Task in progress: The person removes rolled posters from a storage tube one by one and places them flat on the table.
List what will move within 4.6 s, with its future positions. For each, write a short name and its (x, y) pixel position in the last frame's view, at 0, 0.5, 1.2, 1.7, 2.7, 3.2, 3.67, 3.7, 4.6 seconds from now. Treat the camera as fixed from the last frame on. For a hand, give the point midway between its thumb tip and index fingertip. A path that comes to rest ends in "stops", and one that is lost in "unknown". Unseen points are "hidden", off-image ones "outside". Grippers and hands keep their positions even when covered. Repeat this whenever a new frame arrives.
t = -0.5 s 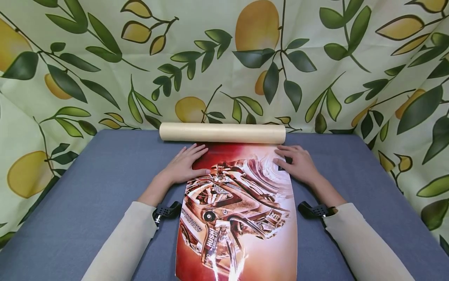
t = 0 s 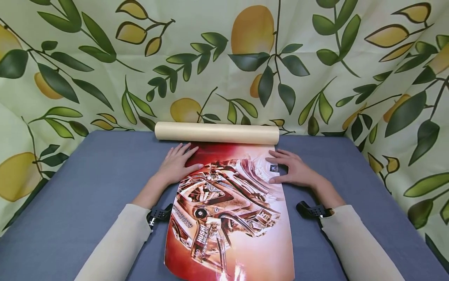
red glossy poster with metallic helmet art: (229, 198) (237, 197) (235, 191) (237, 186) (234, 189) stops
left hand: (201, 156) (200, 165) (197, 159) (198, 162) (179, 133) (188, 133) stops
right hand: (271, 169) (273, 160) (272, 168) (273, 164) (281, 144) (277, 145) (277, 144) (277, 144) (283, 141)

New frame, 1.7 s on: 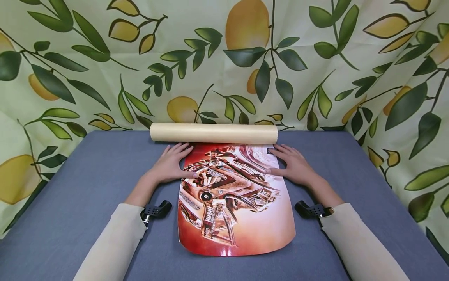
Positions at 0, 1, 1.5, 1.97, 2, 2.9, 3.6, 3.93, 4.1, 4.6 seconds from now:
white rolled-up poster: hidden hidden hidden hidden hidden (280, 139) (285, 139) (288, 138) stops
left hand: (196, 160) (176, 131) (185, 131) stops
right hand: (272, 160) (279, 140) (275, 141) (276, 141) (275, 141) (282, 137) (293, 136) (298, 136) (302, 135) (295, 134)

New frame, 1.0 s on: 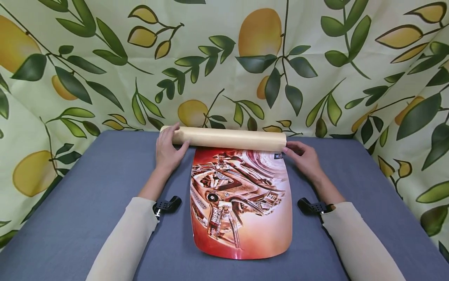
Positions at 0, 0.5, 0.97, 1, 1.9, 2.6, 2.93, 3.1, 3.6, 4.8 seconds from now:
white rolled-up poster: hidden hidden hidden hidden (288, 145) (293, 144) stops
left hand: (186, 133) (195, 134) stops
right hand: (288, 145) (284, 146) (284, 146) (283, 146) (290, 143) (302, 142) (306, 142) (311, 142) (303, 140) (301, 144)

